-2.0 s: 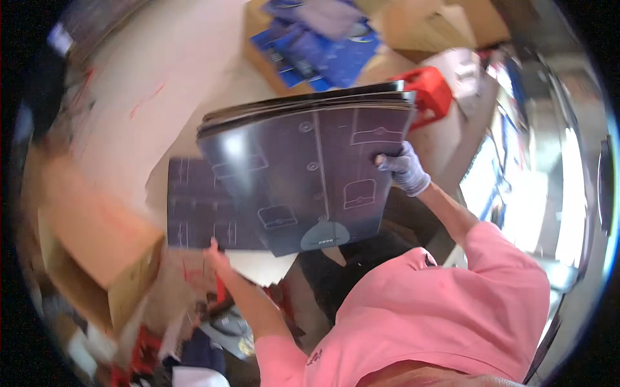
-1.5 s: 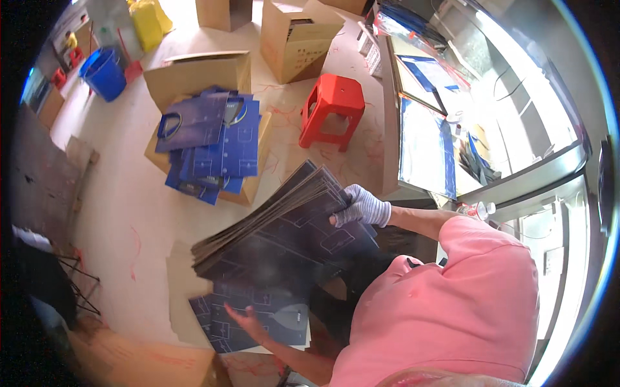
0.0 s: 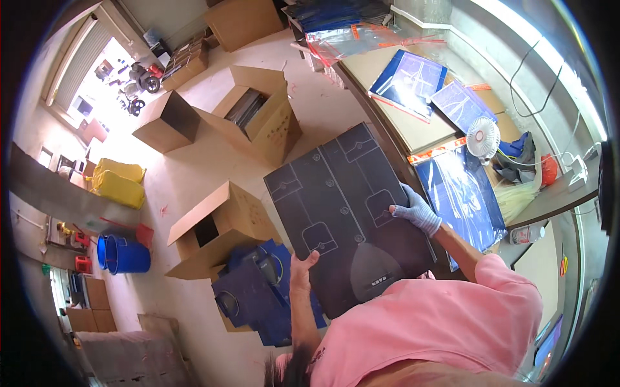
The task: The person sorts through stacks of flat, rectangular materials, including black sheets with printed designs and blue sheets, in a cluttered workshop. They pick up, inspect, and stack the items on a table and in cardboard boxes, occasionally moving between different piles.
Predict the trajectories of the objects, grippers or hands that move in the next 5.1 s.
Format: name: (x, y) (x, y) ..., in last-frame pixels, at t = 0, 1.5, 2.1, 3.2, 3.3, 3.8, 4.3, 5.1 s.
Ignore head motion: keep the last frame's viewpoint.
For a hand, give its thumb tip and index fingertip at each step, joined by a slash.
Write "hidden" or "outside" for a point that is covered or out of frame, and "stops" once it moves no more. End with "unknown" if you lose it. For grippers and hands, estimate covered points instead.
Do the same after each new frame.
stack of black jacket-print sheets: (344, 218) (255, 91) (276, 71) (361, 21) (357, 17) (342, 15) (314, 5) (259, 17)
left hand: (317, 253)/(313, 242) (230, 107)/(232, 103) (251, 78)/(253, 77) (335, 18)/(339, 20) (333, 15)/(338, 15) (316, 14)/(319, 15) (295, 8)/(296, 8) (244, 21)/(243, 25)
right hand: (391, 209)/(393, 184) (281, 96)/(288, 95) (298, 77)/(306, 78) (370, 38)/(376, 43) (365, 33)/(372, 39) (349, 28)/(354, 33) (325, 12)/(329, 16) (274, 15)/(281, 18)

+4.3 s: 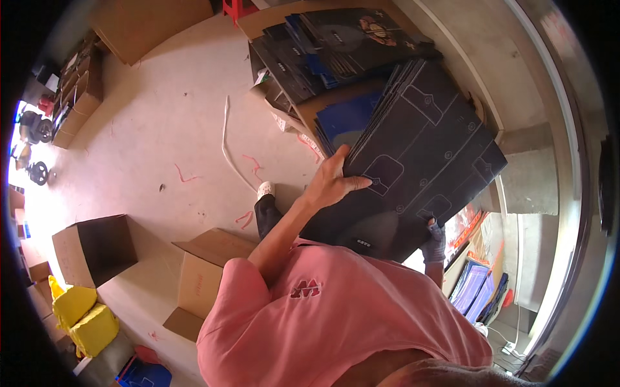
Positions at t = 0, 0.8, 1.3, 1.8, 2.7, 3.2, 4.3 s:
stack of black jacket-print sheets: (412, 164) (194, 100) (178, 102) (183, 115) (181, 115) (170, 74) (289, 86)
mixed sheet stack with orange emblem on top: (354, 41) (354, 41) (359, 43) (377, 61) (378, 67) (376, 45) (376, 45)
left hand: (367, 183)/(358, 154) (156, 140)/(152, 132) (155, 115)/(150, 115) (159, 121)/(164, 124) (154, 119)/(160, 125) (142, 89)/(150, 91) (250, 54)/(274, 43)
right hand: (433, 220)/(428, 208) (245, 101)/(260, 94) (281, 25)/(282, 9) (301, 40)/(294, 33) (302, 38)/(298, 34) (269, 57)/(271, 47) (284, 138)/(299, 137)

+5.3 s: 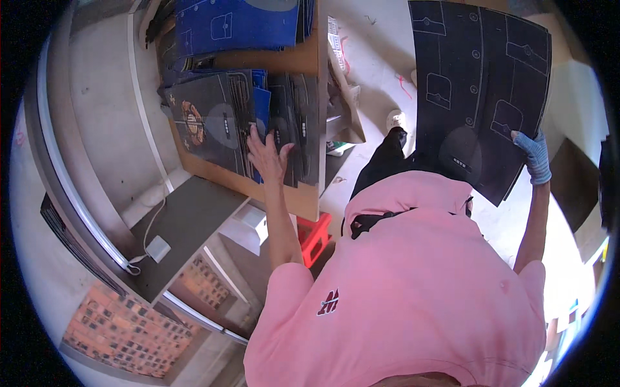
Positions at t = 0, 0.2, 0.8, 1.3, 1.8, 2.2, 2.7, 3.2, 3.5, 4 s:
stack of black jacket-print sheets: (477, 97) (462, 135) (469, 162) (466, 164) (466, 164) (477, 154) (479, 141) (484, 126) outside (213, 18)
mixed sheet stack with orange emblem on top: (211, 121) (211, 121) (204, 113) (203, 108) (206, 109) (204, 113) (199, 140) stops
bunch of navy jacket-print sheets: (237, 24) (237, 24) (237, 24) (237, 24) (237, 24) (237, 24) (237, 24) (214, 47) (216, 41) (223, 5)
left hand: (295, 145)/(271, 132) (281, 138)/(271, 132) (282, 133)/(261, 117) (251, 140)/(254, 123) (249, 137)/(253, 121) (271, 108)/(268, 94) (247, 49)/(252, 55) (264, 73)/(265, 73) (256, 74)/(243, 77) (256, 82)/(243, 81)
right hand: (515, 132)/(514, 121) (491, 170)/(492, 160) (491, 191)/(492, 180) (490, 190)/(492, 180) (489, 190)/(491, 181) (491, 189)/(492, 181) (492, 187)/(495, 181) (503, 188)/(511, 174) unknown

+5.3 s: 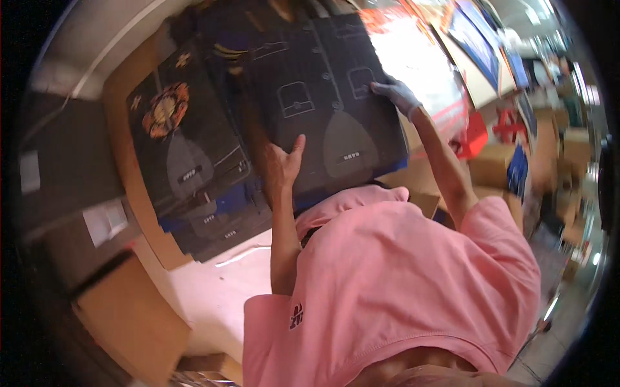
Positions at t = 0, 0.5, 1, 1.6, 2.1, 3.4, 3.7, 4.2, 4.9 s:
stack of black jacket-print sheets: (325, 104) (331, 101) (314, 77) (388, 115) (371, 109) stops
left hand: (300, 141)/(267, 138) (278, 136)/(262, 136) (267, 137)/(240, 120) (362, 94)/(380, 97) (364, 90)/(379, 94) (363, 103)/(378, 104) (366, 105)/(379, 106) (365, 105)/(378, 104) (367, 110)/(379, 111)
right hand: (372, 84)/(371, 78) (386, 110)/(379, 71) (389, 131)/(380, 98) (410, 158)/(399, 143) (379, 157)/(386, 148) (377, 172)/(385, 158) (377, 170)/(387, 155) (384, 172)/(387, 157) (393, 161)/(388, 155)

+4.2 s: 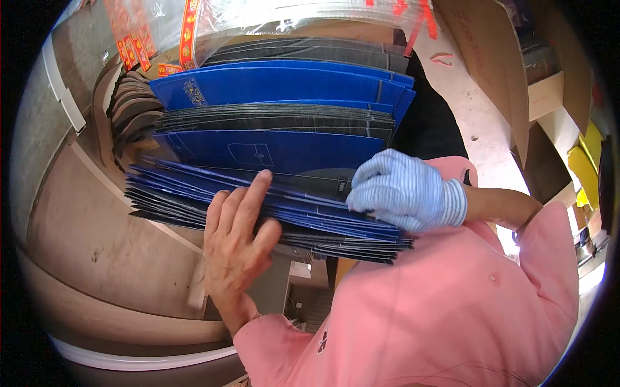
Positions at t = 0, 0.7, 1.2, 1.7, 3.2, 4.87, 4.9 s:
stack of black jacket-print sheets: (271, 234) (270, 225) (268, 233) (266, 249) (268, 228) stops
bunch of navy jacket-print sheets: (271, 201) (274, 192) (272, 202) (269, 217) (265, 201) (258, 210) (259, 209)
bunch of charcoal emblem-print sheets: (276, 118) (276, 118) (276, 118) (266, 150) (255, 170) (259, 186) (260, 185)
bunch of bright blue gold-print sheets: (281, 85) (281, 85) (281, 85) (281, 85) (281, 85) (268, 120) (269, 119)
left hand: (263, 233)/(262, 230) (271, 223)/(272, 215) (266, 242)/(267, 228) (271, 253)/(265, 247) (274, 229)/(273, 223) (282, 237)/(280, 227) (282, 238)/(280, 228)
right hand: (374, 212)/(355, 202) (371, 190)/(358, 180) (384, 209)/(358, 207) (362, 141)/(357, 100) (357, 206)/(341, 171) (370, 114)/(371, 74) (370, 116)/(370, 77)

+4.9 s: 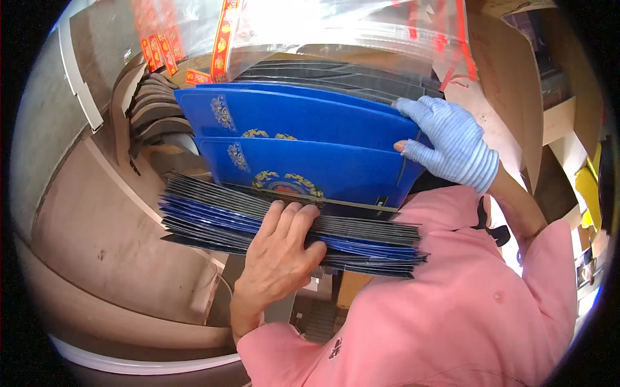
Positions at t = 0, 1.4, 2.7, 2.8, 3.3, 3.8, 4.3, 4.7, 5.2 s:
stack of black jacket-print sheets: (291, 252) (285, 251) (288, 242) (289, 240) (302, 198) (299, 196) (301, 179) (294, 176) (304, 158)
bunch of navy jacket-print sheets: (286, 230) (268, 229) (285, 224) (286, 221) (364, 157) (198, 133) (198, 133) hidden hidden
bunch of charcoal emblem-print sheets: (291, 208) (278, 211) (297, 205) (300, 203) (347, 155) (217, 176) (217, 176) hidden hidden
bunch of bright blue gold-print sheets: (300, 140) (306, 180) (316, 148) (319, 154) (299, 115) (253, 184) (237, 201) stops
bunch of gray dragon-print sheets: (325, 75) (325, 75) (339, 89) (337, 117) (320, 75) (297, 88) hidden hidden hidden
left hand: (308, 261)/(309, 252) (307, 259)/(306, 250) (305, 261)/(311, 244) (305, 258)/(312, 242) (320, 195)/(328, 172) (256, 231)/(236, 244) (285, 236)/(299, 204) (294, 237)/(299, 205) (300, 209)/(310, 186)
right hand: (403, 146)/(405, 106) (414, 246)/(387, 193) (422, 141)/(435, 88) (424, 174)/(425, 128) (435, 89)/(437, 66) (394, 143)/(386, 91) (343, 163)/(335, 95) (306, 158)/(304, 84) (306, 128)/(302, 62)

